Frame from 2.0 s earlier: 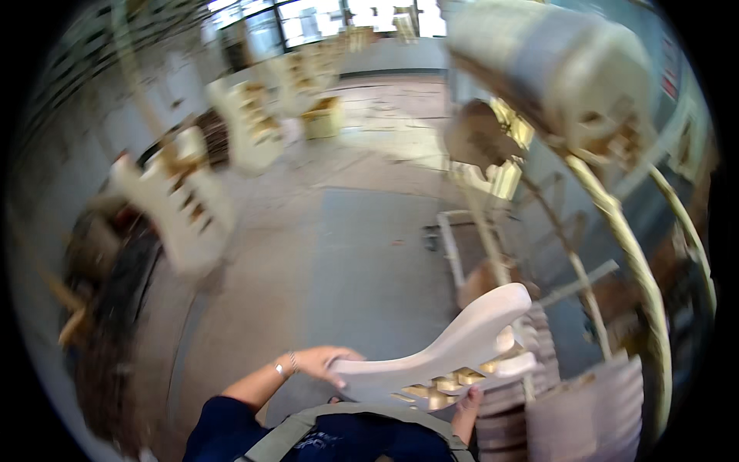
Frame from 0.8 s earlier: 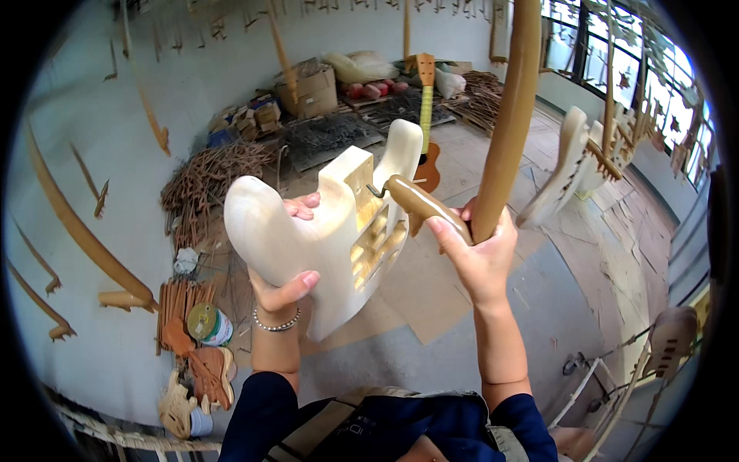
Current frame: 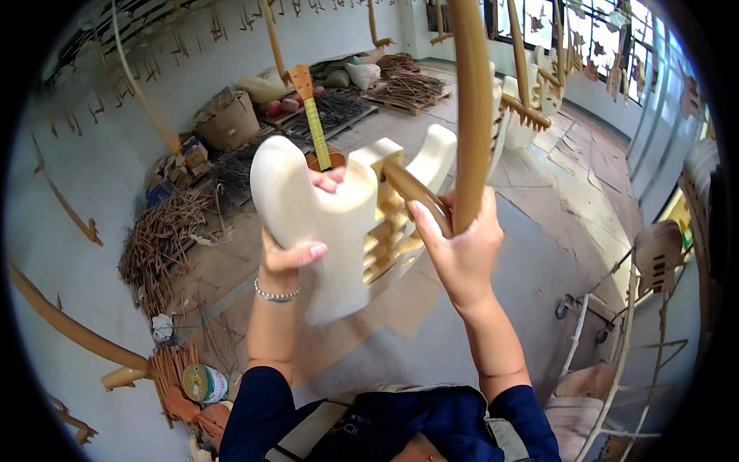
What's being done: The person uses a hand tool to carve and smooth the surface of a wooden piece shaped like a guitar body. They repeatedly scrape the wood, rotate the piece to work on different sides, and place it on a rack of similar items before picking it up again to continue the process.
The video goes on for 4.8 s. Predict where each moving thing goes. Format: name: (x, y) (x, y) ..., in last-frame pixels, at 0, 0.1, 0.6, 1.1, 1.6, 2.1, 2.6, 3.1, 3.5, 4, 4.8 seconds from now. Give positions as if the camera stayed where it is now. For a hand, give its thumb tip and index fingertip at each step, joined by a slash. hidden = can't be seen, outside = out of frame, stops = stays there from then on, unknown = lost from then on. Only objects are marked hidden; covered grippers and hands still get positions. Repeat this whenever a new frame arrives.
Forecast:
pale wooden guitar body: (346, 231) (353, 228) (485, 131) stops
pale wooden guitar body: hidden hidden hidden hidden hidden outside (493, 427) (296, 361) (241, 302) (296, 272) (458, 148)
long brown hanging hook: (469, 185) (455, 179) (529, 90) (529, 90) (529, 90) (529, 90) (529, 90) (529, 90) (529, 90) (529, 90) hidden
long brown hanging hook: (104, 346) (104, 346) (104, 346) (104, 346) (104, 346) (104, 346) (104, 346) (247, 234) (257, 254) (342, 241) hidden
left hand: (317, 249)/(316, 171) (312, 230)/(312, 153) (311, 222)/(281, 201) unknown
right hand: (418, 209)/(454, 189) (411, 203)/(451, 173) (470, 368)/(496, 352) outside outside outside (522, 437)/(535, 405) (294, 250)/(293, 184) (279, 291)/(309, 258) (345, 269)/(379, 240) (506, 453)/(514, 449)

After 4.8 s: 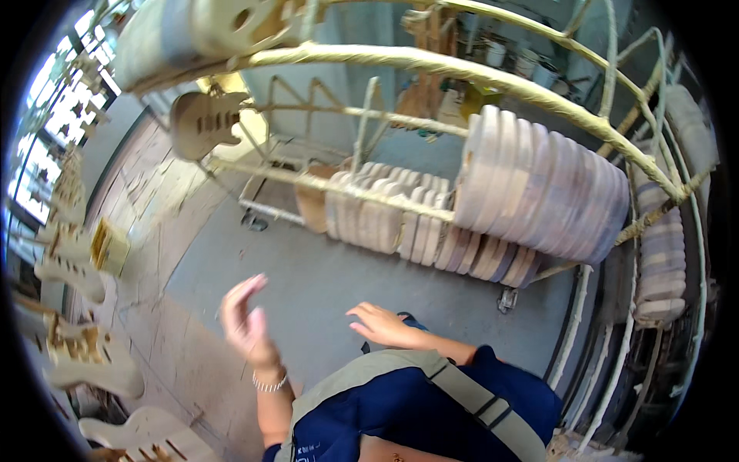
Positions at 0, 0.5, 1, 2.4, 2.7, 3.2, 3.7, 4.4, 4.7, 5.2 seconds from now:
pale wooden guitar body: (471, 169) (471, 179) (415, 204) outside hidden outside outside stops
pale wooden guitar body: (487, 172) (487, 172) (487, 172) (487, 172) (487, 172) (487, 172) (487, 172) (472, 179) (463, 183) (410, 270)
left hand: (259, 308)/(252, 284) (487, 128)/(472, 130) (399, 264)/(383, 238) unknown
right hand: (355, 325)/(351, 314) (447, 266)/(437, 265) (449, 235)/(431, 233) unknown

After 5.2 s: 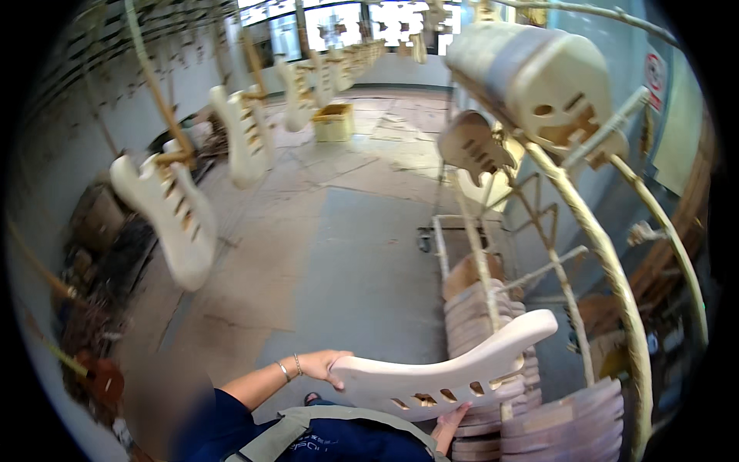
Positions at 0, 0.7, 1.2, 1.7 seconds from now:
pale wooden guitar body: (445, 377) (126, 369) (93, 358) (82, 293)
long brown hanging hook: (52, 280) (52, 280) (55, 262) (63, 238)
left hand: (345, 391)/(365, 366) (157, 416)/(128, 378) (108, 386)/(77, 366) (94, 324)/(68, 294)
right hand: (472, 404)/(466, 388) (215, 305)/(196, 310) (97, 256)/(93, 266) (110, 265)/(119, 238)

